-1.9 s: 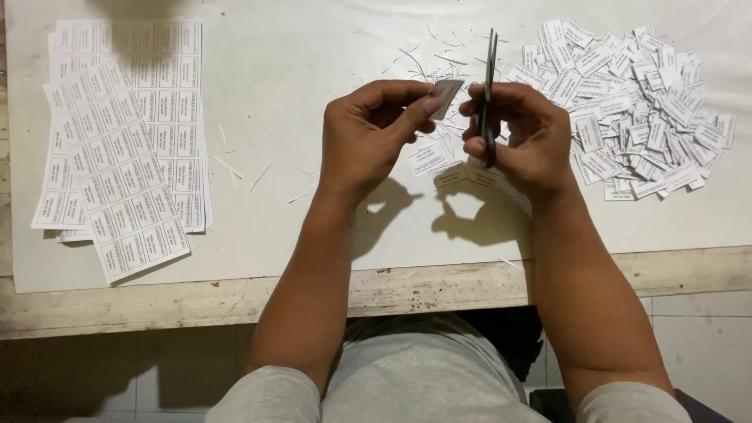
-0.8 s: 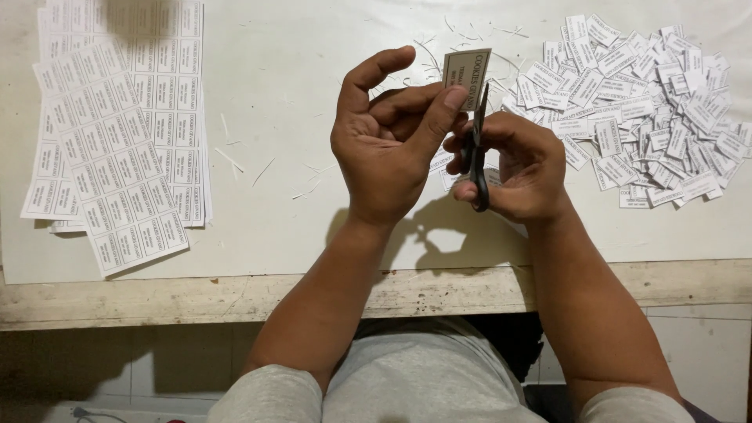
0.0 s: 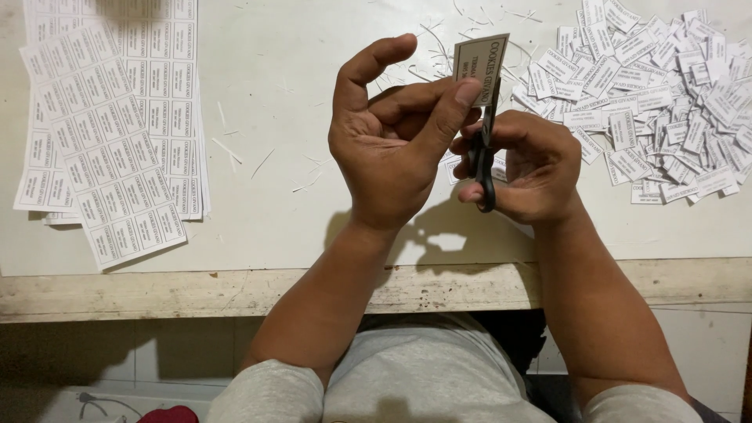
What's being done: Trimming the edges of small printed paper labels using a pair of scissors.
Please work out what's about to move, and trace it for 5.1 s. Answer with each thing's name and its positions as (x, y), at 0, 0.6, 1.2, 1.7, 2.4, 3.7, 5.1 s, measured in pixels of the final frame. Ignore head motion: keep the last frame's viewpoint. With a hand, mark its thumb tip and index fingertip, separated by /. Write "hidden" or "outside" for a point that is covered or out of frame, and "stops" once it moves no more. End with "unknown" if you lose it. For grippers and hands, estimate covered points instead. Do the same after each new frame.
black-handled scissors: (489, 139) (491, 135) (495, 134) (498, 134) (501, 130) (485, 132) (485, 134)
small stack of printed paper labels: (479, 71) (482, 73) (490, 79) (493, 82) (498, 86) (451, 78) (451, 87)
left hand: (471, 97)/(414, 49) (474, 97)/(414, 50) (479, 101)/(420, 53) (483, 102)/(426, 51) (486, 105)/(443, 69) (451, 81)/(449, 54) (457, 92)/(401, 17)
right hand: (459, 193)/(471, 132) (466, 194)/(486, 130) (469, 193)/(485, 135) (470, 189)/(485, 135) (473, 186)/(488, 126) (464, 186)/(475, 125) (466, 187)/(479, 129)

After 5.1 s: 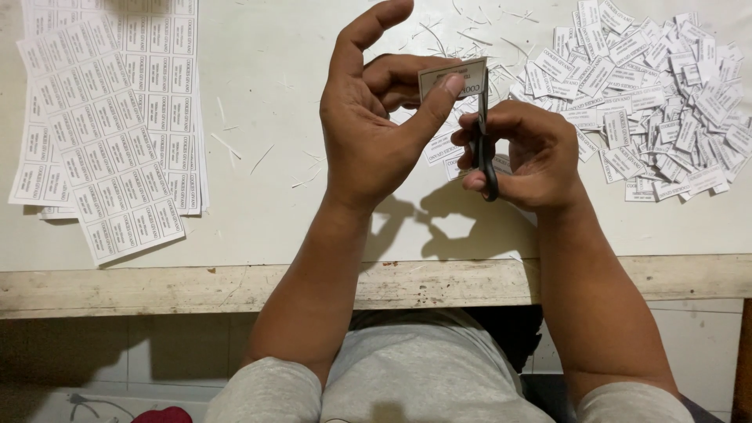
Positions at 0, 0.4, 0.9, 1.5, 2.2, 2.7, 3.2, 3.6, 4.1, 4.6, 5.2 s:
black-handled scissors: (484, 129) (487, 130) (481, 125) (483, 134) (484, 131) (484, 125) (513, 103) (491, 122) (492, 120) (543, 86) (539, 93)
small stack of printed paper labels: (452, 81) (454, 83) (449, 86) (448, 88) (450, 90) (451, 89) (457, 92) (462, 87) (465, 93) (467, 98) (474, 114)
left hand: (458, 86)/(404, 11) (473, 91)/(427, 22) (468, 93)/(420, 25) (467, 95)/(420, 28) (473, 96)/(425, 31) (471, 95)/(425, 31) (481, 101)/(473, 84) (476, 91)/(473, 103) (485, 98)/(474, 115) (481, 106)/(477, 106) (489, 126)/(485, 124)
right hand: (465, 182)/(478, 125) (466, 180)/(478, 124) (461, 180)/(471, 123) (468, 191)/(474, 129) (463, 182)/(473, 129) (464, 179)/(475, 122) (484, 156)/(498, 101) (466, 176)/(476, 112) (465, 174)/(479, 121) (504, 126)/(532, 82) (486, 129)/(529, 80)

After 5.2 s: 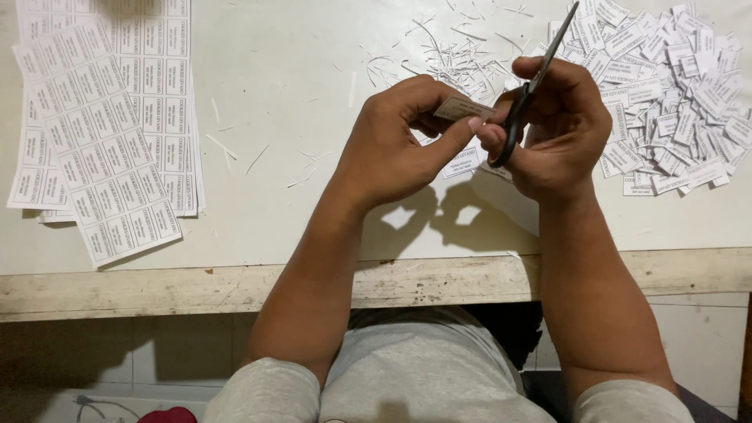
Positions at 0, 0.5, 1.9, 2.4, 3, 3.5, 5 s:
black-handled scissors: (531, 88) (528, 88) (464, 113) (472, 109) (471, 112) (487, 101) (472, 122)
small stack of printed paper labels: (465, 110) (463, 112) (431, 61) (425, 55) (435, 59) (446, 45) (464, 46)
left hand: (480, 122)/(477, 120) (481, 127)/(479, 125) (431, 72)/(457, 61) (429, 69)/(450, 42) (451, 77)/(439, 63) (452, 76)/(437, 60) (457, 82)/(417, 56)
right hand: (479, 126)/(521, 75) (480, 129)/(524, 74) (447, 170)/(456, 93) (449, 167)/(465, 88) (441, 152)/(470, 86) (451, 149)/(478, 80) (451, 177)/(463, 103)

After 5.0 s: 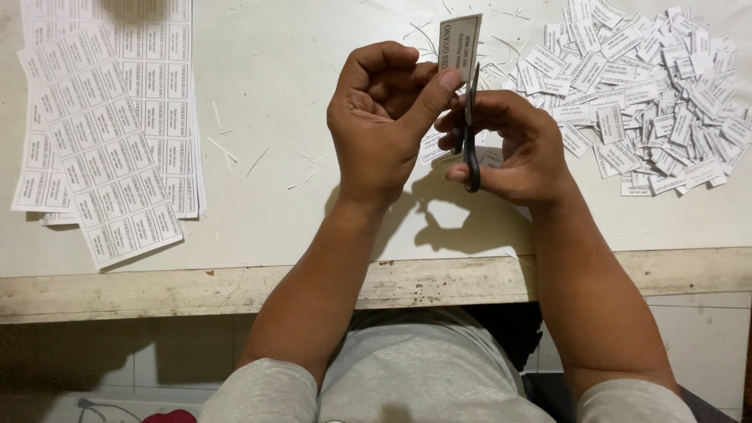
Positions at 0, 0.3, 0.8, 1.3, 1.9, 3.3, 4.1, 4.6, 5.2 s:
black-handled scissors: (469, 123) (473, 123) (471, 116) (477, 115) (484, 110) (475, 132) (475, 126) stops
small stack of printed paper labels: (459, 49) (465, 52) (463, 52) (469, 59) (479, 66) (457, 51) (465, 55) stops
left hand: (452, 84)/(413, 59) (457, 86)/(420, 62) (456, 87)/(418, 60) (461, 92)/(418, 57) (471, 96)/(426, 58) (454, 84)/(405, 52) (461, 89)/(410, 56) stops
right hand: (448, 178)/(460, 105) (451, 177)/(463, 103) (447, 171)/(461, 106) (452, 171)/(468, 107) (458, 168)/(476, 100) (459, 188)/(466, 112) stops

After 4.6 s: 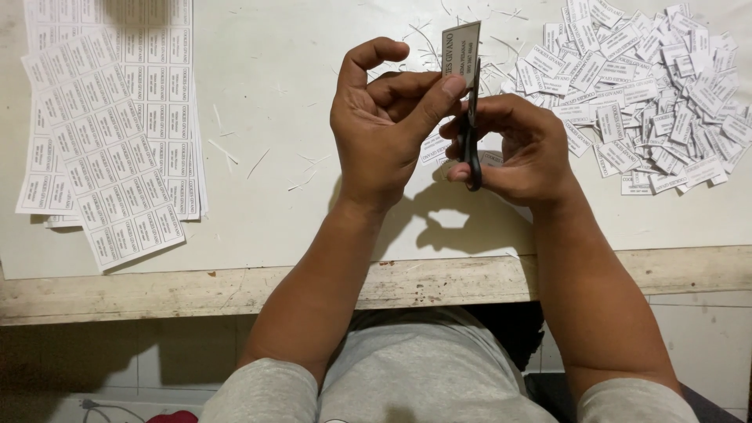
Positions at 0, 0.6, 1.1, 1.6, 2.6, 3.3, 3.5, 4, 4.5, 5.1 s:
black-handled scissors: (472, 121) (475, 121) (478, 120) (478, 117) (484, 114) (486, 112) (487, 111) (493, 107) (493, 103) (470, 124)
small stack of printed paper labels: (461, 55) (465, 59) (469, 63) (467, 63) (477, 71) (480, 74) (481, 76) (485, 80) (464, 73) (459, 70)
left hand: (455, 89)/(406, 56) (460, 92)/(411, 56) (464, 96)/(416, 57) (462, 95)/(414, 60) (469, 100)/(423, 66) (471, 101)/(426, 66) (473, 102)/(426, 65) (477, 106)/(430, 65) (455, 91)/(441, 80) (442, 78)/(427, 42)
right hand: (449, 176)/(461, 113) (452, 176)/(464, 113) (453, 175)/(468, 112) (452, 173)/(466, 111) (457, 171)/(477, 107) (457, 168)/(481, 107) (458, 168)/(476, 105) (461, 165)/(481, 104) (459, 159)/(479, 94) (451, 180)/(460, 109)

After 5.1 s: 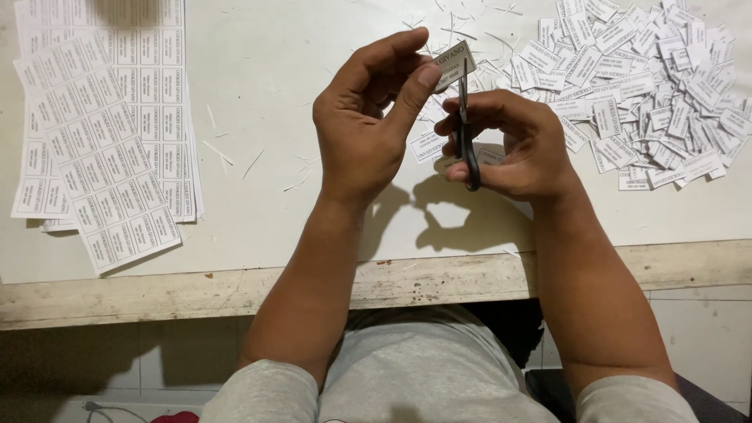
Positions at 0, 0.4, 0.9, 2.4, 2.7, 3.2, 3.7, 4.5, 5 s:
black-handled scissors: (464, 122) (465, 116) (463, 126) (465, 123) (472, 119) (474, 136) stops
small stack of printed paper labels: (451, 67) (432, 65) (433, 80) (435, 82) (433, 81) (441, 92) stops
left hand: (434, 76)/(419, 40) (413, 65)/(397, 22) (420, 70)/(371, 20) (424, 76)/(364, 30) (418, 76)/(357, 29) (428, 86)/(396, 73) (432, 89)/(375, 73) (432, 88)/(375, 61) (429, 86)/(370, 52)
right hand: (446, 179)/(454, 107) (447, 172)/(458, 103) (448, 184)/(450, 115) (450, 183)/(458, 115) (450, 175)/(461, 111) (461, 199)/(457, 121) stops

